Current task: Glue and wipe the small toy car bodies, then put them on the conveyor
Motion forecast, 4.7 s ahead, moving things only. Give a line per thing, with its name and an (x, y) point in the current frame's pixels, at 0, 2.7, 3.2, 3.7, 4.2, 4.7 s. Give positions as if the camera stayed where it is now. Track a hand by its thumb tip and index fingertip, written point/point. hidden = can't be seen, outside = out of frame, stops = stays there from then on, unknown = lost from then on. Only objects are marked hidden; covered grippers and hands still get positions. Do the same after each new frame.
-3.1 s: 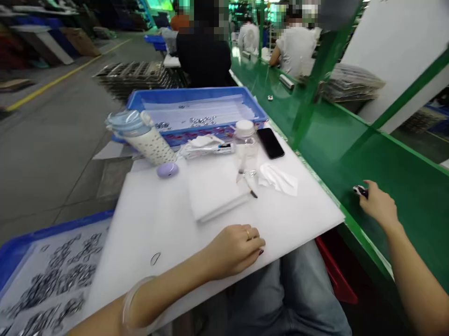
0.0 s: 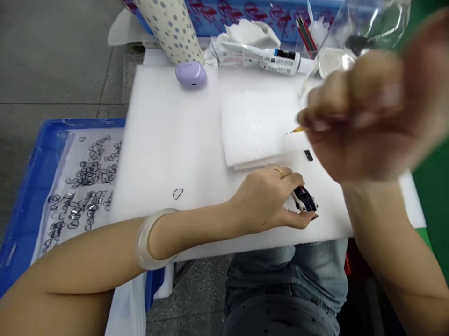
black and white toy car body: (304, 199) (303, 191) (304, 191) (298, 203) (294, 200) (292, 196)
glue syringe: (303, 128) hidden (372, 193) (306, 90) (308, 96) (308, 96)
white wiping cloth: (346, 139) (346, 139) (346, 139) (339, 139) (332, 139) (330, 143)
left hand: (311, 214)/(298, 191) (312, 204)/(300, 190) (313, 204)/(300, 190) (302, 217)/(299, 190) (306, 215)/(310, 198) (302, 201)/(318, 191)

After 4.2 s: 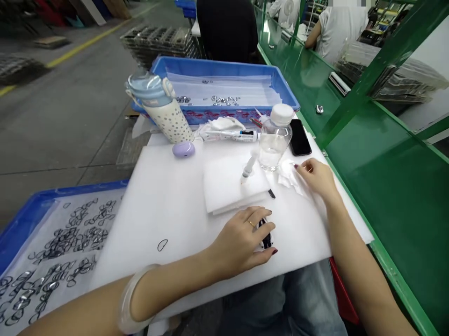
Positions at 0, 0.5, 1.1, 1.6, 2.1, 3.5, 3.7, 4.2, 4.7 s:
white wiping cloth: (290, 177) (290, 180) (280, 205) (280, 201) (285, 199) (346, 152) (351, 161) (322, 121) (325, 229)
clear bottle with white cap: (275, 138) (275, 138) (275, 138) (275, 138) (275, 138) (352, 118) (336, 147) (300, 153) (304, 146)
small dark D-shaped trim ring: (163, 245) (163, 245) (163, 245) (163, 245) (163, 245) hidden hidden hidden (227, 253)
left hand: (272, 245)/(273, 229) (268, 233)/(278, 222) (270, 232)/(286, 215) (261, 218)/(271, 191) (258, 215)/(272, 205) (162, 240)/(168, 238) (168, 244)/(180, 242) (197, 246)/(209, 234) (225, 252)/(231, 243)
right hand: (299, 165)/(303, 167) (300, 169)/(302, 172) (283, 199)/(280, 207) (291, 177)/(287, 191) (292, 172)/(295, 184) (365, 118)/(345, 125) (371, 123)/(364, 132) (315, 129)/(315, 113) (330, 200)/(326, 214)

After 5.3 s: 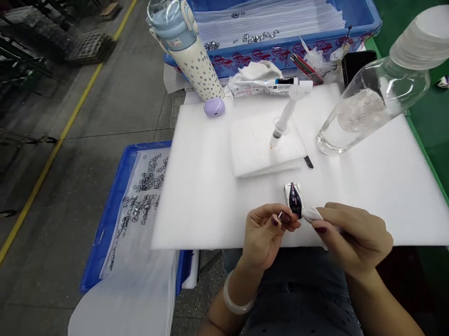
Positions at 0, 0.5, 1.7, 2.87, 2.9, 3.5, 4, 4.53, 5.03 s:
black and white toy car body: (294, 200) (294, 200) (293, 198) (297, 205) (297, 204) (297, 205) (296, 201) outside outside
black and white toy car body: (443, 82) (443, 82) (443, 82) (443, 82) (443, 82) (443, 82) (443, 82) (443, 82) outside
white wiping cloth: (313, 216) (341, 213) (309, 203) (341, 185) stops
small dark D-shaped trim ring: (283, 217) (302, 227) (292, 197) hidden hidden hidden hidden hidden hidden
left hand: (282, 216)/(287, 211) (301, 230)/(301, 222) (291, 205)/(293, 195) (298, 208)/(294, 189) (297, 208)/(293, 189) (294, 208)/(296, 191) (296, 203)/(295, 190) (287, 209)/(293, 192) (288, 209)/(294, 194)
right hand: (307, 220)/(306, 217) (344, 215)/(340, 210) (306, 204)/(305, 203) (336, 203)/(329, 188) (331, 206)/(323, 194) (314, 218)/(304, 211) (311, 209)/(313, 204) outside outside

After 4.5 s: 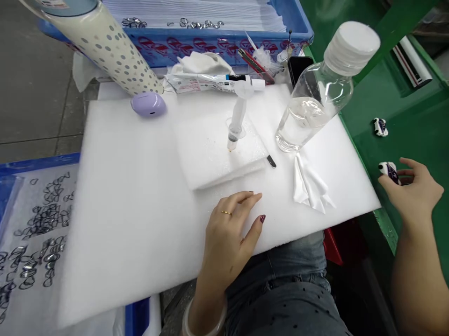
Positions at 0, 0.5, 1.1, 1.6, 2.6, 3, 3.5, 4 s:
black and white toy car body: (389, 173) (403, 196) stops
black and white toy car body: (380, 127) (390, 129) (251, 209) (247, 215) (240, 212) (244, 212) (245, 214) (253, 219)
glue syringe: (239, 114) (239, 114) (243, 108) (310, 180) (312, 188) (313, 189) (314, 190) (243, 124)
left hand: (256, 214)/(260, 195) (257, 214)/(261, 196) (261, 240)/(264, 213) (270, 206)/(259, 191) (272, 203)/(260, 189) (272, 203)/(260, 189) (272, 203)/(260, 187) (268, 219)/(261, 195)
right hand: (375, 173)/(391, 160) (372, 127)/(387, 118) (233, 143)/(230, 133) (295, 170)/(256, 205) (273, 207)/(307, 208) unknown

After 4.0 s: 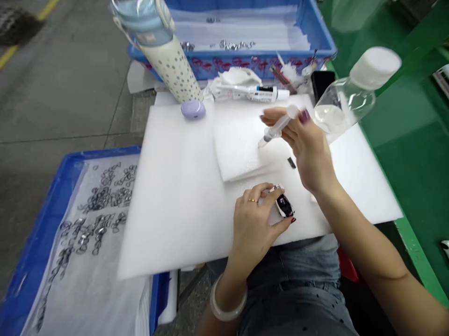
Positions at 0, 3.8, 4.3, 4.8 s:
white wiping cloth: hidden (374, 184) (312, 158) (343, 175)
right hand: (307, 107)/(282, 123) outside/(410, 167) (318, 156)/(316, 152) (372, 151)/(359, 159)

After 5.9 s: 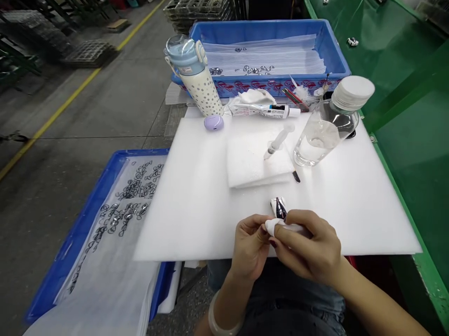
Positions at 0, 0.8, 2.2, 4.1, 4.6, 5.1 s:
black and white toy car body: (279, 209) (279, 209) (280, 212) (286, 220) stops
white wiping cloth: (281, 227) (302, 232) (296, 216) hidden (403, 153) (365, 70)
clear bottle with white cap: (328, 125) (328, 125) (328, 125) hidden (446, 106) (318, 124)
small dark D-shaped trim ring: (277, 224) (280, 229) (281, 212) hidden hidden hidden
right hand: (282, 236)/(276, 231) (301, 237)/(298, 234) (288, 215)/(292, 214) unknown

